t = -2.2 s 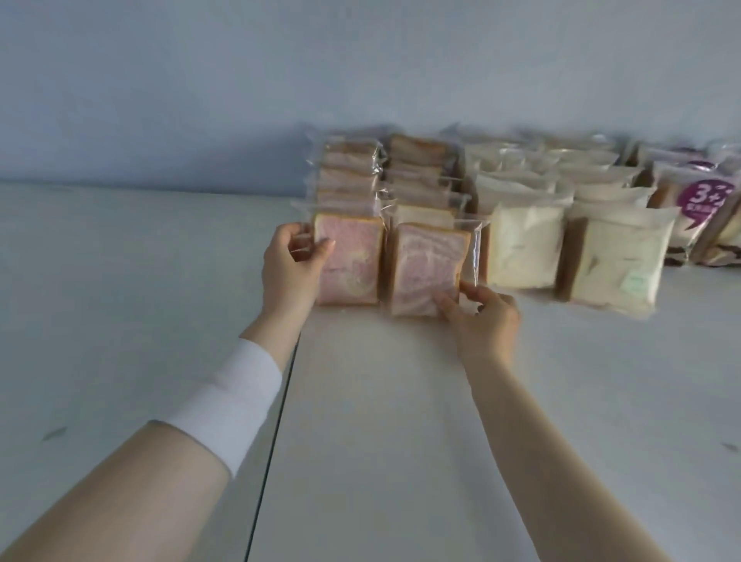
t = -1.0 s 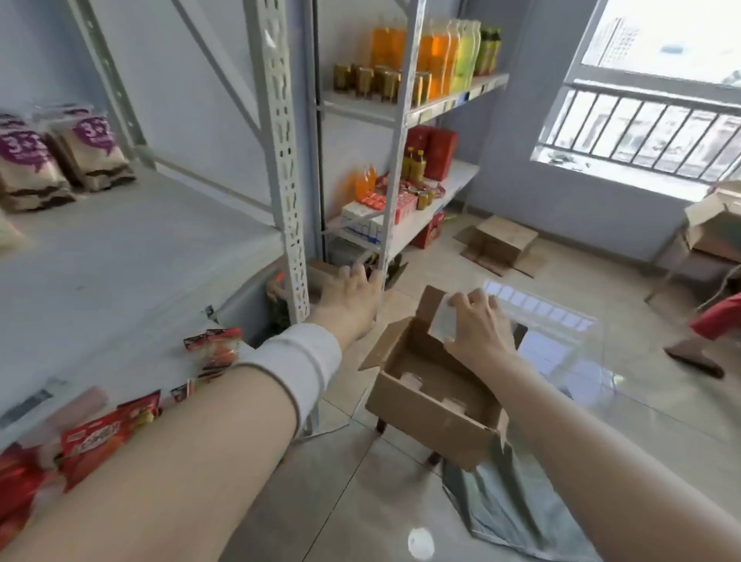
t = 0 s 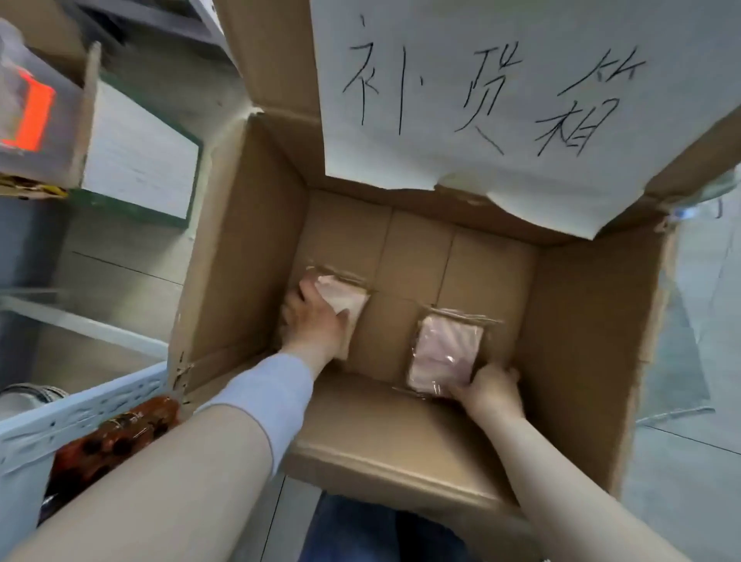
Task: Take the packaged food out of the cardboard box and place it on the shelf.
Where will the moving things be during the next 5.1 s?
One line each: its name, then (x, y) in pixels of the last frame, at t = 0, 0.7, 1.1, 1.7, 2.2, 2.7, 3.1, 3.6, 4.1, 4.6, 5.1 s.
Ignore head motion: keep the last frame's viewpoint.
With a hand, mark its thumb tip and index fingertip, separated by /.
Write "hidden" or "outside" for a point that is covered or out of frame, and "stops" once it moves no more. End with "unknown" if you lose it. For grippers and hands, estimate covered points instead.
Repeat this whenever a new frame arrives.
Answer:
pale pink wrapped bread slice: (336, 311) (287, 375) hidden hidden hidden hidden hidden hidden hidden hidden hidden
purple swirl wrapped bread slice: (446, 353) (492, 409) hidden hidden hidden hidden hidden hidden hidden hidden hidden
left hand: (344, 308)/(306, 276) (261, 412)/(233, 364) unknown
right hand: (440, 375)/(479, 372) (493, 460)/(530, 420) unknown

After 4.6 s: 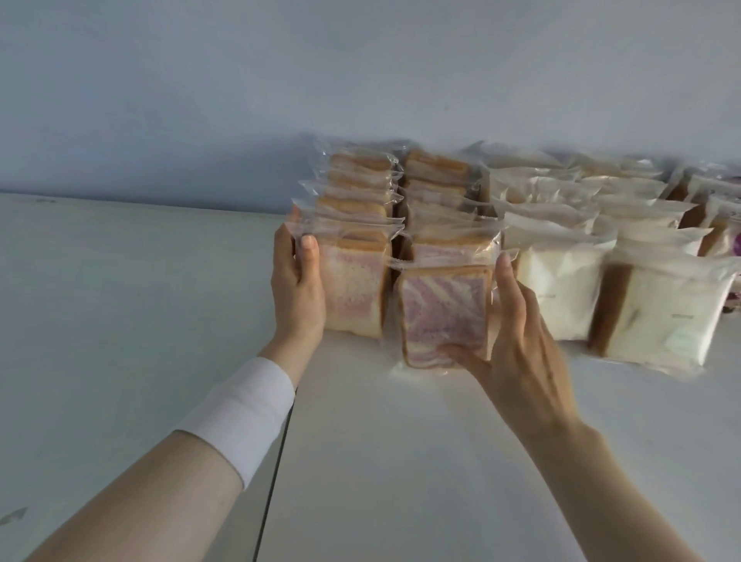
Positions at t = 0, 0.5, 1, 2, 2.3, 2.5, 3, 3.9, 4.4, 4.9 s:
purple swirl wrapped bread slice: (446, 316) (437, 294) (443, 291) (442, 286) (439, 281) (441, 300) stops
left hand: (304, 236)/(307, 213) (305, 239)/(299, 209) (335, 241)/(302, 205) (416, 284)/(433, 216) (412, 279)/(428, 219) (411, 281)/(428, 216) (601, 230)/(569, 179) (563, 208)/(558, 176) (683, 240)/(655, 197) (651, 240)/(652, 198)
right hand: (441, 351)/(495, 254) (425, 314)/(494, 250) (408, 313)/(482, 272) (418, 316)/(487, 272) (411, 308)/(483, 268) (429, 331)/(480, 273) (531, 341)/(570, 257) (569, 338)/(618, 258) (600, 319)/(692, 243) (616, 321)/(667, 259)

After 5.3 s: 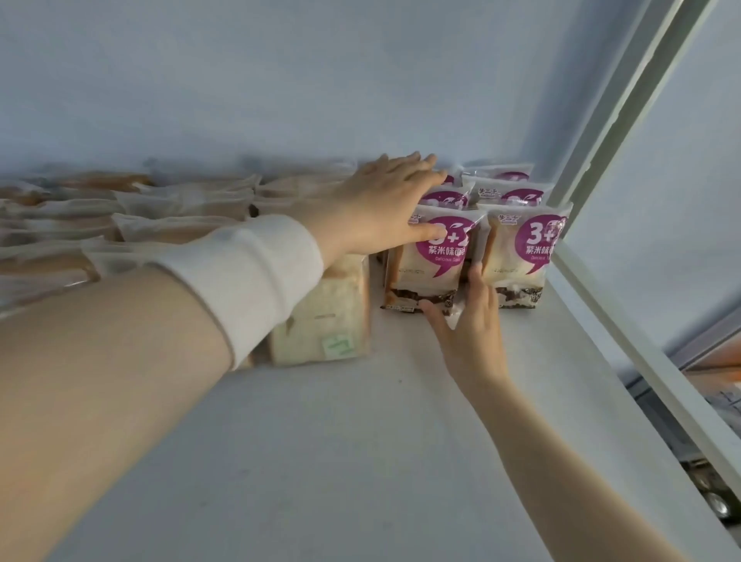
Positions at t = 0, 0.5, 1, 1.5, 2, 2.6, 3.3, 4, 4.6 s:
3+2 bread pack with purple label: (431, 260) (409, 257) (404, 256) (407, 257) (399, 256) (401, 258) (417, 255) (407, 264) (410, 258)
3+2 bread pack with purple label: (521, 256) (521, 256) (521, 256) (508, 262) (479, 257) (483, 255) (481, 250) (467, 252) (468, 247)
left hand: (446, 234)/(446, 167) (424, 231)/(422, 166) (424, 233)/(426, 177) (485, 233)/(477, 169) (469, 250)/(473, 167) (423, 264)/(421, 189) (426, 266)/(431, 196) (436, 264)/(448, 183) (424, 260)/(427, 162)
right hand: (420, 300)/(474, 257) (389, 277)/(433, 234) (399, 293)/(431, 229) (505, 251)/(534, 215) (474, 267)/(514, 212) (480, 259)/(514, 220) (514, 224)/(504, 215) (503, 207)/(474, 206) (439, 280)/(484, 238)

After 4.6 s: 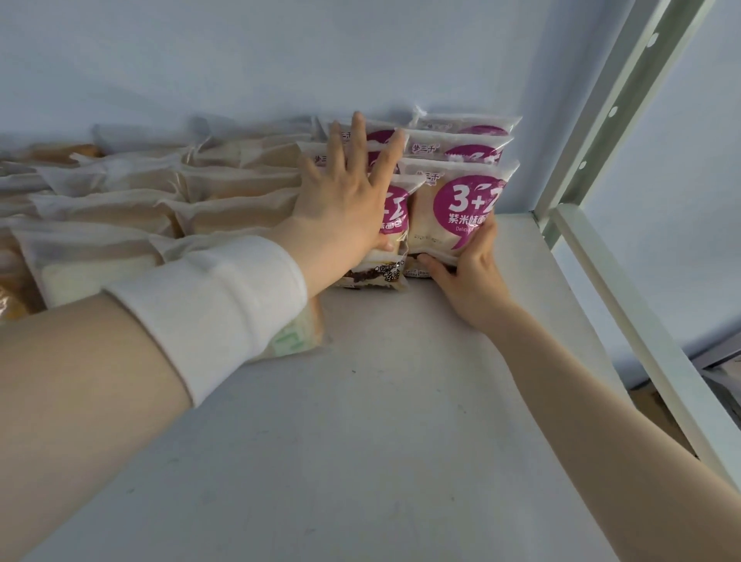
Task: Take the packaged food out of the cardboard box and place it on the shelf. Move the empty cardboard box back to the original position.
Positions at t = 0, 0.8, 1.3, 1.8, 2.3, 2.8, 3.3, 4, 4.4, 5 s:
3+2 bread pack with purple label: (376, 232) (359, 233) (359, 233) (359, 233) (359, 233) (359, 233) (359, 233) hidden hidden hidden
left hand: (396, 234)/(394, 115) (71, 347)/(77, 219) outside outside outside outside outside unknown
right hand: (418, 256)/(476, 206) (211, 320)/(242, 247) outside outside outside/(39, 285) outside/(19, 284) outside unknown

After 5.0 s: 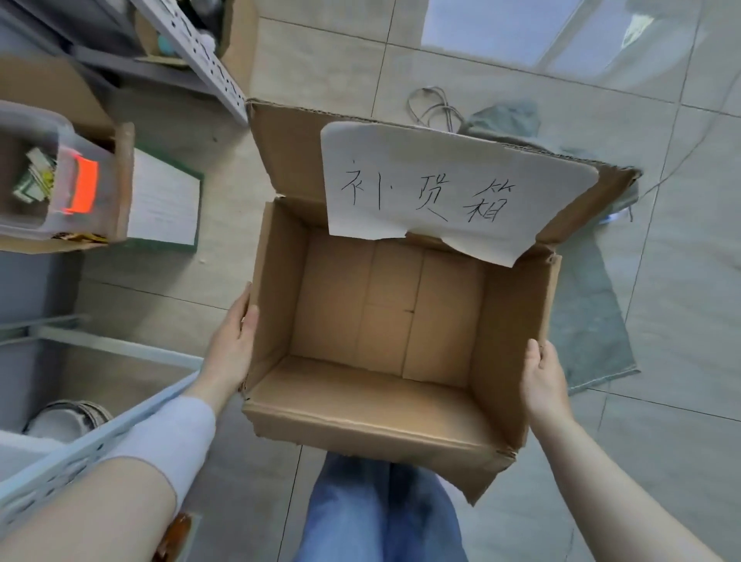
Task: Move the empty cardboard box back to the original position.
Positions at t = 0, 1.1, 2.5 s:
cardboard box with paper label: (399, 319) outside outside
left hand: (254, 304)/(247, 285) outside outside
right hand: (535, 340)/(535, 334) outside outside

